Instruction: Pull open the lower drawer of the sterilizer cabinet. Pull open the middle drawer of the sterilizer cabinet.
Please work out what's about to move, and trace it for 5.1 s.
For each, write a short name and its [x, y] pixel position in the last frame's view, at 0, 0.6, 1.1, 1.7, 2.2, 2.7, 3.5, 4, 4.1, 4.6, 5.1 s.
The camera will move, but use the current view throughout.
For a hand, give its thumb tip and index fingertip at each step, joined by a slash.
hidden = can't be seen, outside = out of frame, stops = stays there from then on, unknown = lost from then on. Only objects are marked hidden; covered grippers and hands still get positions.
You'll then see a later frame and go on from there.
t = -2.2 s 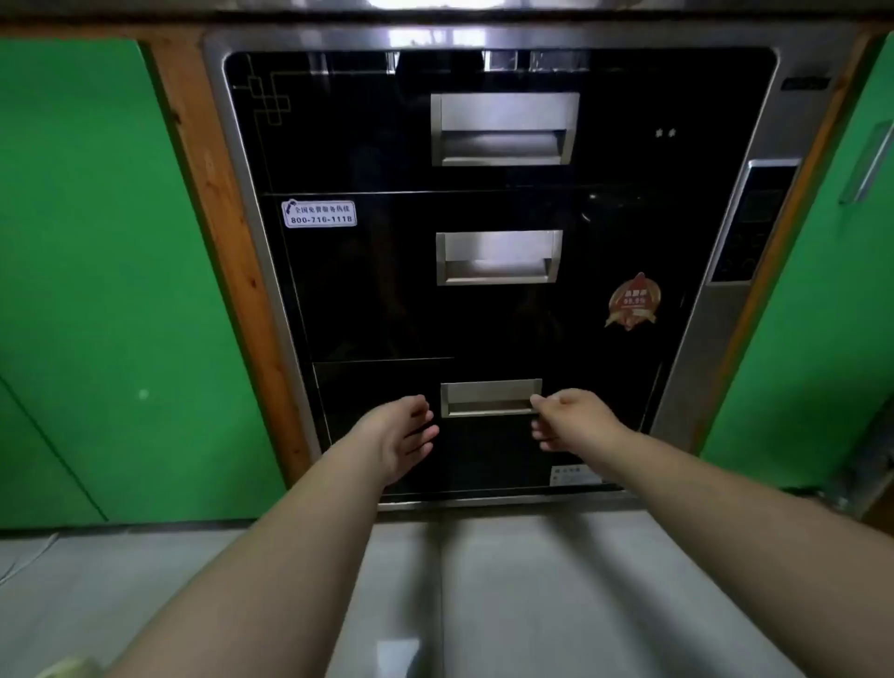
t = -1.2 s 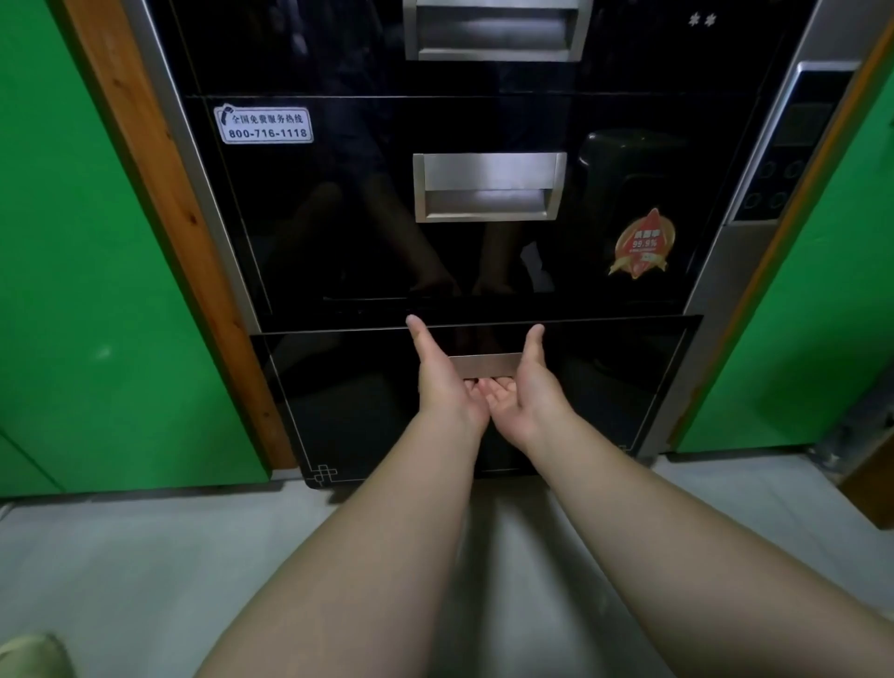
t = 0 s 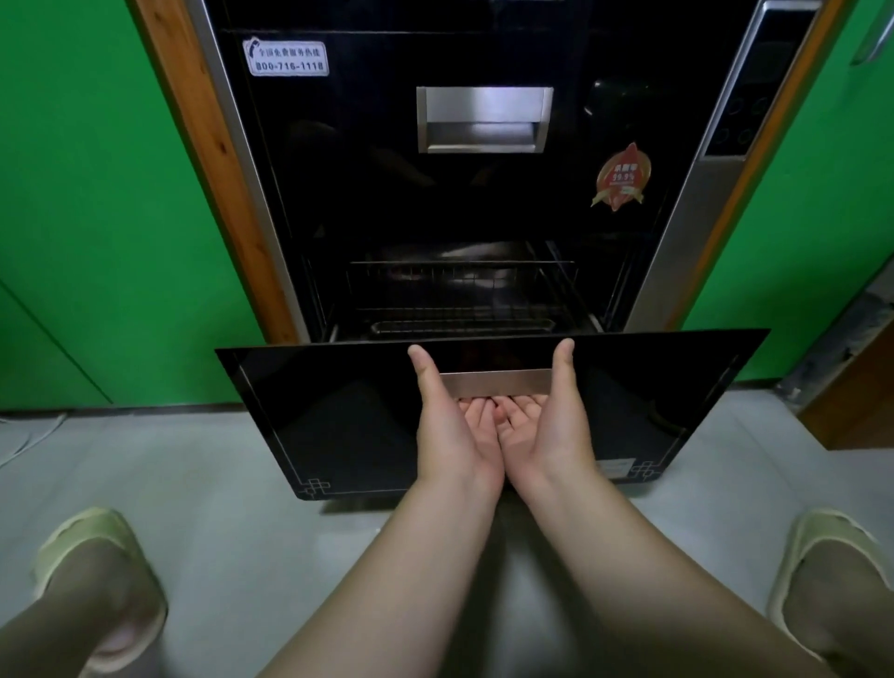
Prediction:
left hand: [420, 344]/[475, 363] [421, 377]/[427, 383] [420, 388]/[398, 345] [444, 395]/[401, 345] [449, 390]/[402, 348] [460, 397]/[402, 347] stops
right hand: [561, 339]/[516, 371] [517, 409]/[504, 422] [507, 392]/[531, 337] [497, 398]/[527, 334] [499, 401]/[531, 337] stops

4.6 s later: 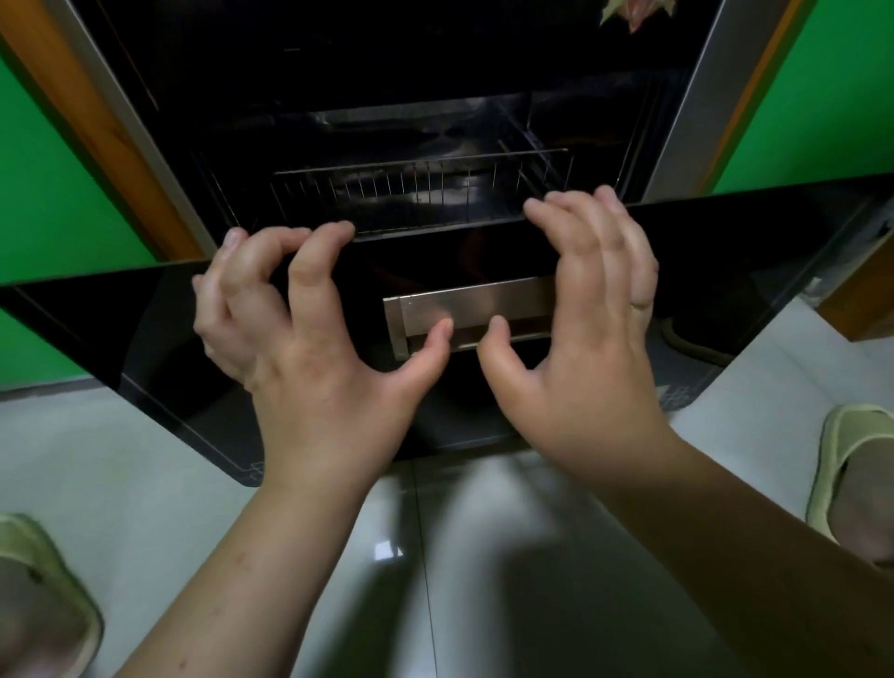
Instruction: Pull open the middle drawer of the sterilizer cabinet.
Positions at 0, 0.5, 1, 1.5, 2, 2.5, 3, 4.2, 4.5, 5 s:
black glass drawer with steel handle and small white label: [475, 352] [472, 352] [470, 352] [469, 352] [473, 355] [498, 337] stops
black glass drawer with hotline sticker and red badge: [419, 38] [419, 38] [419, 38] [419, 38] [419, 38] [419, 38] [419, 38] outside outside outside
left hand: [441, 315]/[340, 231] [439, 310]/[339, 231] [440, 317]/[339, 231] [439, 317]/[340, 230] [439, 318]/[338, 229] [357, 172]/[335, 227] outside outside outside outside
right hand: [502, 315]/[534, 207] [500, 317]/[534, 205] [503, 317]/[536, 200] [503, 323]/[536, 203] [502, 323]/[539, 205] [487, 278]/[531, 214] outside/[491, 19] outside outside outside

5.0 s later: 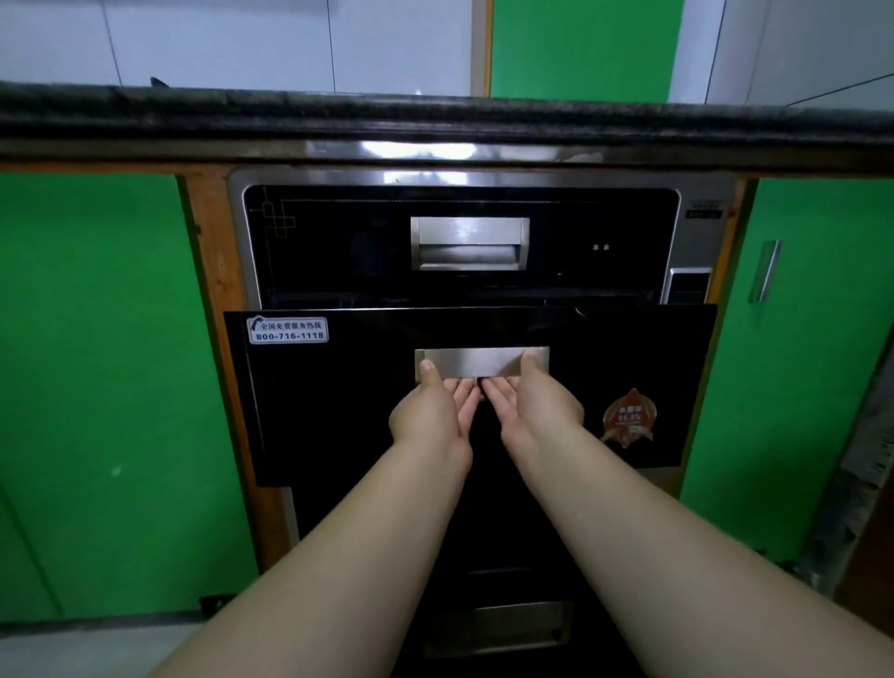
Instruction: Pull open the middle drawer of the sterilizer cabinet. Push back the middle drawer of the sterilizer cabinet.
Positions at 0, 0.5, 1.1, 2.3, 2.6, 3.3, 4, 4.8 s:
black glass drawer with hotline sticker and red badge: [478, 397] [491, 440] [507, 496] [499, 507] [498, 507] [503, 530] [501, 520] [501, 522]
left hand: [429, 362]/[452, 368] [433, 399]/[456, 404] [434, 446]/[475, 450] [407, 419]/[383, 356] [406, 422]/[380, 362] [433, 456]/[388, 385] [438, 451]/[392, 377] [429, 448]/[383, 384]
right hand: [519, 353]/[500, 373] [545, 385]/[526, 399] [586, 425]/[564, 444] [552, 429]/[573, 350] [555, 438]/[585, 355] [559, 466]/[585, 378] [554, 459]/[577, 369] [556, 462]/[586, 380]

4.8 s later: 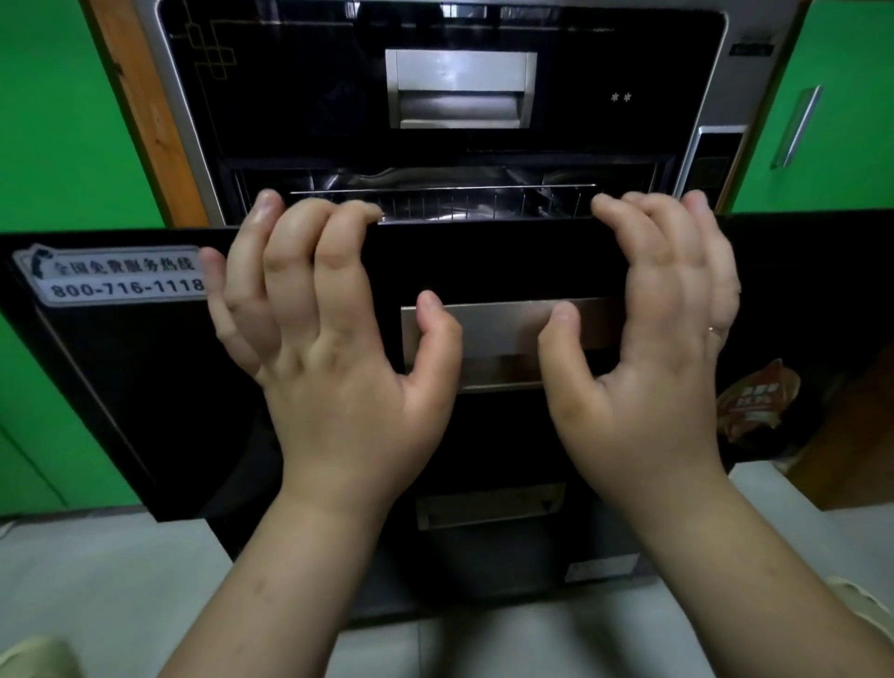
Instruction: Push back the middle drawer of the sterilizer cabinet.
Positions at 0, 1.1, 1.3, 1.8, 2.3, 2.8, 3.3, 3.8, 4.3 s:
black glass drawer with hotline sticker and red badge: [496, 382] [496, 382] [496, 382] [498, 382] [499, 382] [501, 377] [497, 371] [504, 362] [513, 356]
left hand: [415, 289]/[356, 216] [417, 288]/[354, 213] [417, 288]/[357, 214] [416, 290]/[356, 216] [417, 289]/[357, 213] [419, 285]/[361, 210] [418, 280]/[359, 195] [418, 308]/[353, 178] [392, 460]/[343, 358]
right hand: [561, 307]/[603, 205] [561, 303]/[604, 198] [561, 304]/[604, 199] [562, 306]/[605, 205] [562, 305]/[606, 203] [562, 299]/[603, 194] [559, 303]/[593, 184] [546, 318]/[591, 170] [536, 443]/[578, 326]

